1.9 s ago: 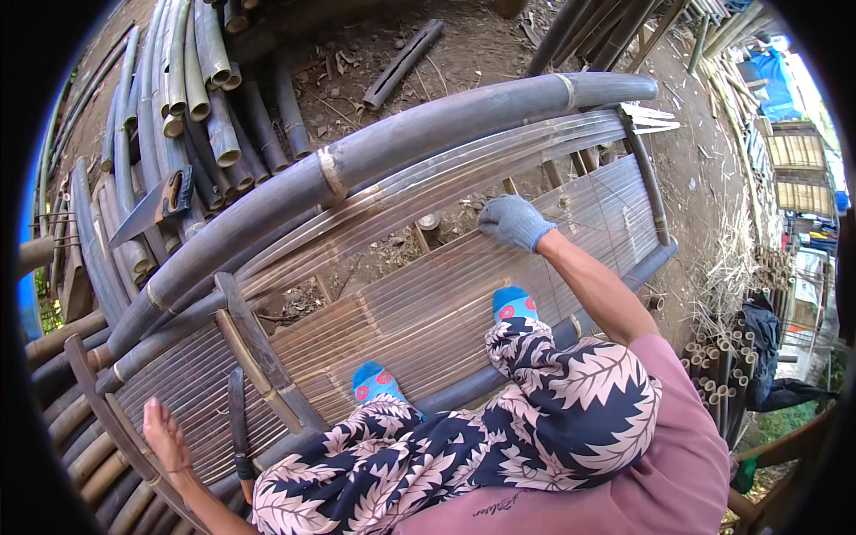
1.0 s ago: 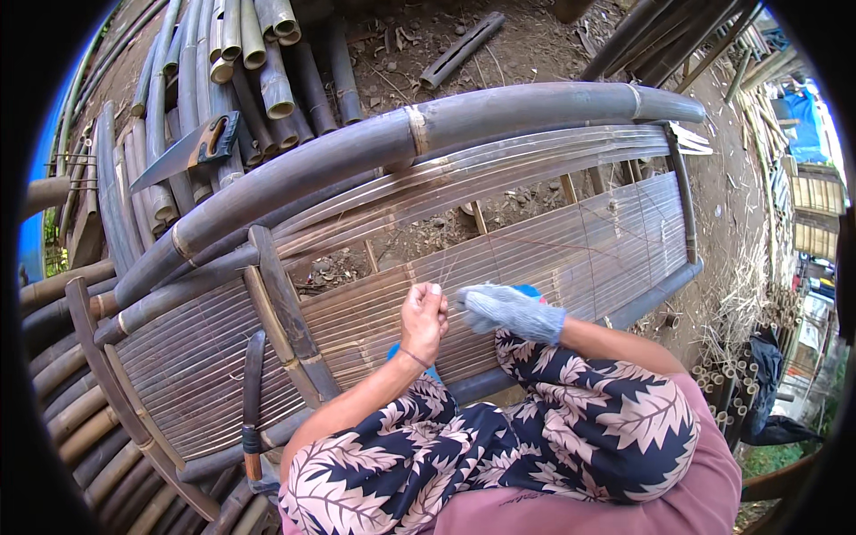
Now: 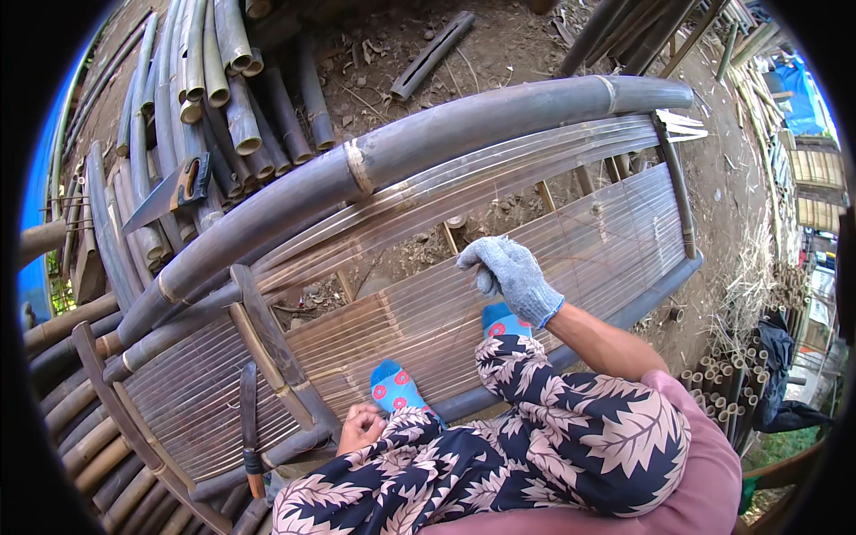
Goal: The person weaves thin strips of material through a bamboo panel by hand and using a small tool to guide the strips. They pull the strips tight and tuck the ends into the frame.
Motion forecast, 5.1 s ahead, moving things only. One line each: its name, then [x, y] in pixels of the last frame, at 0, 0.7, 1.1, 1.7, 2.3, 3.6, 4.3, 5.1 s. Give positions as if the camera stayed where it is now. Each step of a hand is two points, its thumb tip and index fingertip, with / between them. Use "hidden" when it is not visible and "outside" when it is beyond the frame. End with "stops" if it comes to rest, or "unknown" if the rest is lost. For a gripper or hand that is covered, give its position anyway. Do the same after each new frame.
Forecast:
thin brown binding cord: [435, 297] [443, 270] [448, 274] [399, 293] [393, 352] [345, 326] [343, 314] [333, 296]
left hand: [382, 425]/[379, 426] [367, 446]/[365, 447] [353, 421]/[347, 418] [378, 270]/[393, 253] [345, 364]/[354, 363] [339, 331]/[317, 323] [329, 329]/[335, 325] [327, 306]/[331, 299]
right hand: [482, 251]/[465, 266] [503, 227]/[481, 246] [490, 244]/[472, 265] [407, 326]/[411, 350] [443, 367]/[432, 345] [362, 327]/[325, 302] [373, 296]/[371, 291] [331, 290]/[322, 268]

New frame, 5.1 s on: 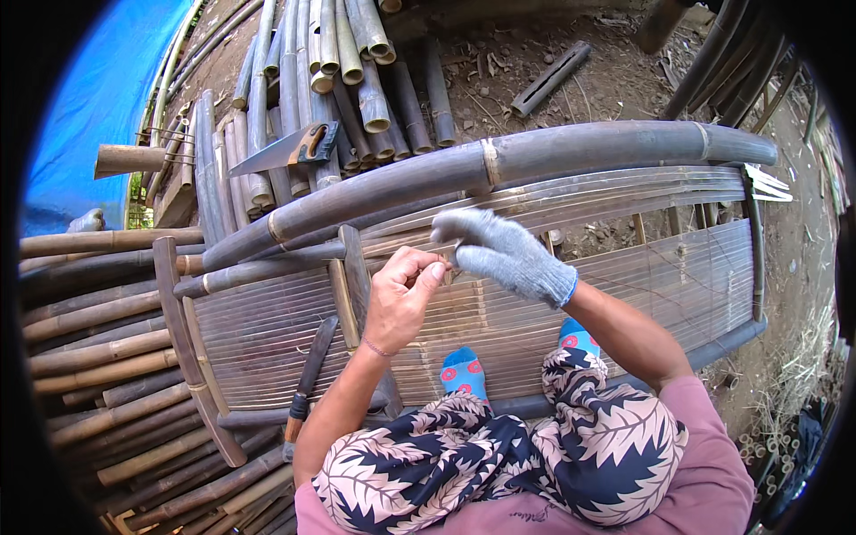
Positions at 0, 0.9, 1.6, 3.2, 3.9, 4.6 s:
long thin bamboo slat: hidden hidden hidden hidden [566, 218] [592, 239]
left hand: [442, 270]/[445, 267] [430, 263]/[433, 262] [448, 274]/[451, 268] [435, 265]/[437, 270] [425, 271]/[423, 254] [418, 288]/[416, 280]
right hand: [452, 256]/[446, 238] [455, 272]/[447, 249] [464, 255]/[462, 243] [471, 249]/[477, 250] [650, 308]/[660, 312] [689, 220]/[694, 220]

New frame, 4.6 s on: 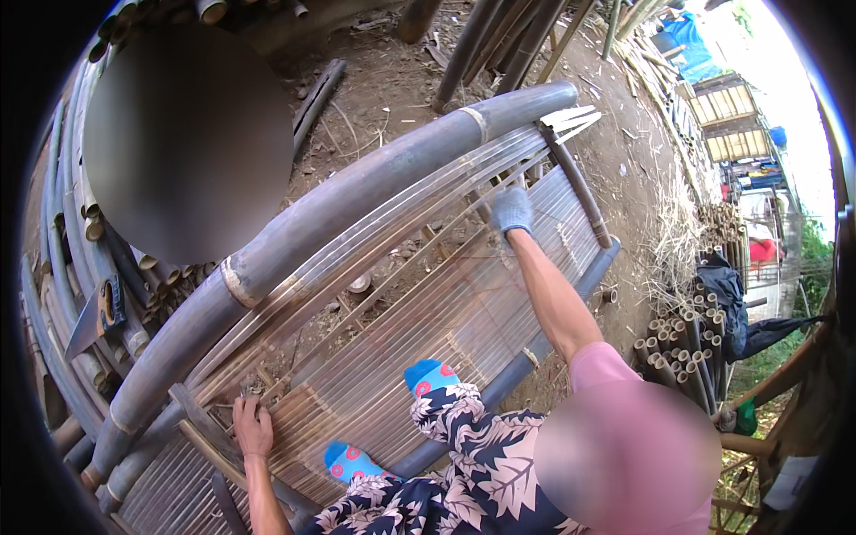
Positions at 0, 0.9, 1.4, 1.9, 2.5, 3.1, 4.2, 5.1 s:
thin brown binding cord: hidden hidden hidden [306, 396] [288, 360] [271, 397] [358, 355] [283, 371]
long thin bamboo slat: [395, 274] [360, 325] [342, 337] [345, 336] [345, 336] [345, 336] [351, 329] [339, 340]
left hand: [262, 407]/[256, 400] [286, 390]/[281, 390] [279, 394]/[265, 383] [278, 381]/[277, 378] [279, 372]/[278, 362] [266, 400]/[266, 402] [284, 389]/[286, 391] [285, 390]/[287, 390]
right hand: [493, 200]/[498, 197] [506, 183]/[509, 176] [329, 381]/[325, 373] [322, 403]/[335, 401] [301, 361]/[308, 355] [282, 400]/[274, 388] [464, 338]/[459, 318] [288, 376]/[304, 375]

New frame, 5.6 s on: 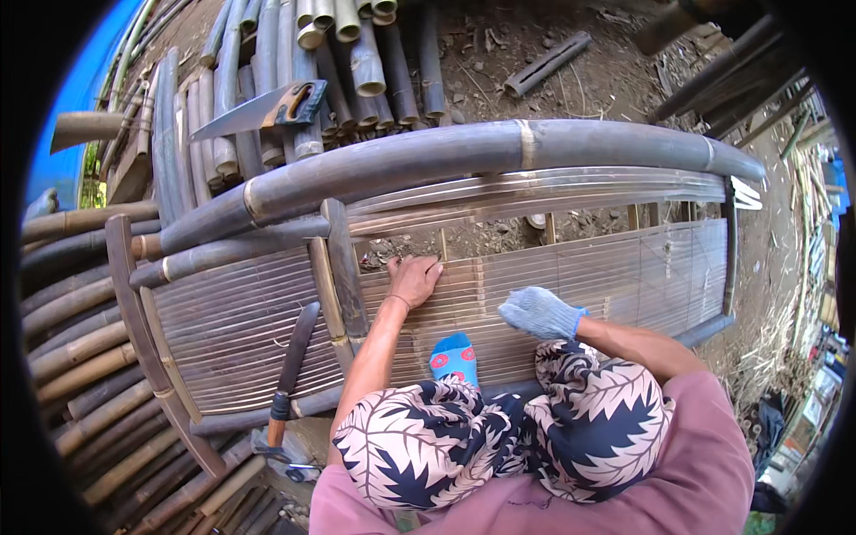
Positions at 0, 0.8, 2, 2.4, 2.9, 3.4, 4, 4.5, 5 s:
thin brown binding cord: [475, 289] [560, 258] [560, 261] [622, 308] [558, 258] [568, 223] [556, 275] [646, 260] [646, 257]
long thin bamboo slat: [528, 250] [575, 241] [575, 241] [575, 241] [568, 245] [557, 249] stops
left hand: [439, 265]/[436, 267] [512, 312]/[523, 281] [561, 250]/[559, 257] [532, 227]/[528, 226] [539, 251]/[530, 258] [539, 252]/[531, 258] [537, 256]/[531, 257] [601, 279]/[601, 267] [634, 230]/[634, 217]
right hand: [511, 310]/[519, 308] [569, 271]/[573, 271] [588, 282]/[580, 273] [746, 405]/[744, 409] [594, 274]/[600, 260] [626, 217]/[613, 229] [592, 299]/[597, 300] [683, 295]/[690, 285] [639, 364]/[640, 342]

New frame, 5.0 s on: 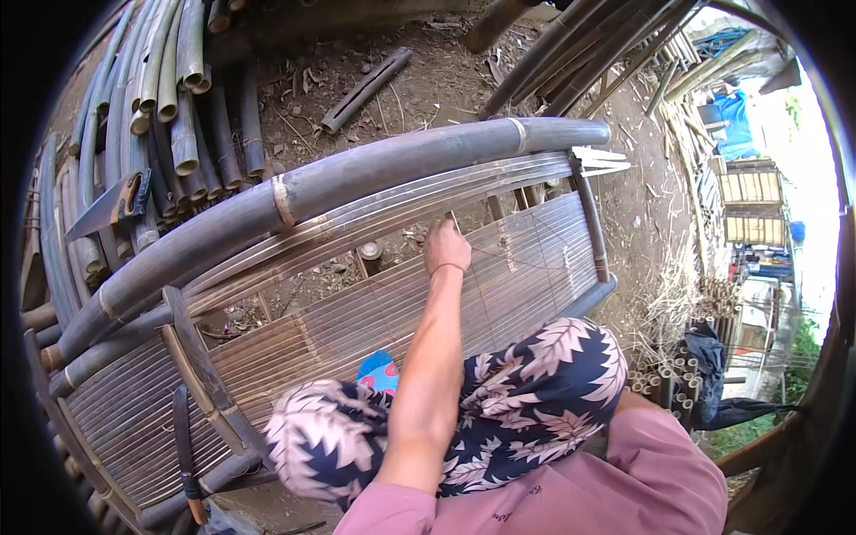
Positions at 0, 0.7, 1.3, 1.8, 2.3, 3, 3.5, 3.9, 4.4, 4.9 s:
thin brown binding cord: [487, 257] [485, 253] [453, 234] [450, 250] [541, 272] [454, 253] [468, 236] [477, 264] [503, 245] [528, 227]
long thin bamboo slat: [391, 272] [391, 272] [391, 272] [391, 272] [391, 272] [395, 280] [395, 278] [396, 276] [407, 266] [407, 266]
left hand: [460, 236]/[458, 223] [478, 252]/[475, 248] [419, 251]/[416, 243] [454, 246]/[450, 251] [434, 233]/[430, 233] [448, 252]/[441, 257] [448, 253]/[442, 259] [449, 250]/[443, 258] [524, 303]/[517, 296] [532, 234]/[538, 216]
right hand: [508, 364]/[502, 343] [494, 258]/[494, 243] [502, 208]/[504, 213] [469, 239]/[462, 228] [664, 305]/[664, 308] [471, 251]/[476, 248] [505, 218]/[497, 219] [511, 285]/[513, 282] [601, 281]/[606, 280] [536, 242]/[536, 246]

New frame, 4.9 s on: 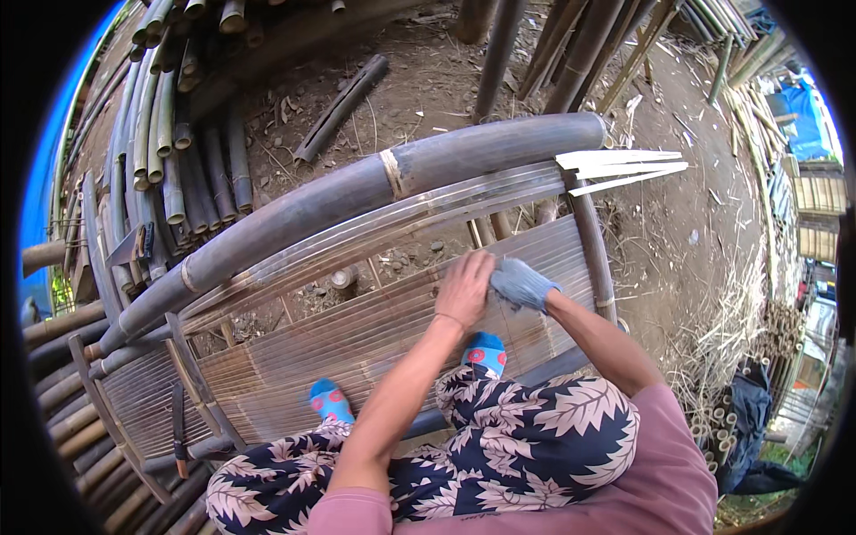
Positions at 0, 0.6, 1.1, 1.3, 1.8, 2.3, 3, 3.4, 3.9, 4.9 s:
thin brown binding cord: [492, 265] [466, 234] [481, 263] [545, 294] [595, 307] [504, 272] [484, 267] [489, 259] [483, 278] hidden
long thin bamboo slat: [361, 297] [361, 297] [361, 297] [361, 297] [361, 297] [370, 297] [372, 307] [375, 295] [374, 296] [343, 306]
long thin bamboo slat: hidden hidden hidden hidden hidden hidden hidden hidden [365, 255] [349, 284]
left hand: [483, 280]/[491, 258] [453, 247]/[452, 234] [477, 261]/[475, 269] [474, 244]/[472, 244] [475, 248]/[468, 256] [466, 260]/[459, 269] [465, 269]/[463, 266] [471, 257]/[469, 264] [471, 258]/[470, 260] [444, 243]/[433, 249]
right hand: [491, 289]/[495, 292] [484, 241]/[484, 242] [490, 274]/[486, 261] [629, 351]/[631, 344] [721, 358]/[727, 352] [530, 222]/[539, 231] [498, 270]/[506, 270] [511, 265]/[516, 267] [502, 307]/[509, 307] [543, 213]/[543, 205]

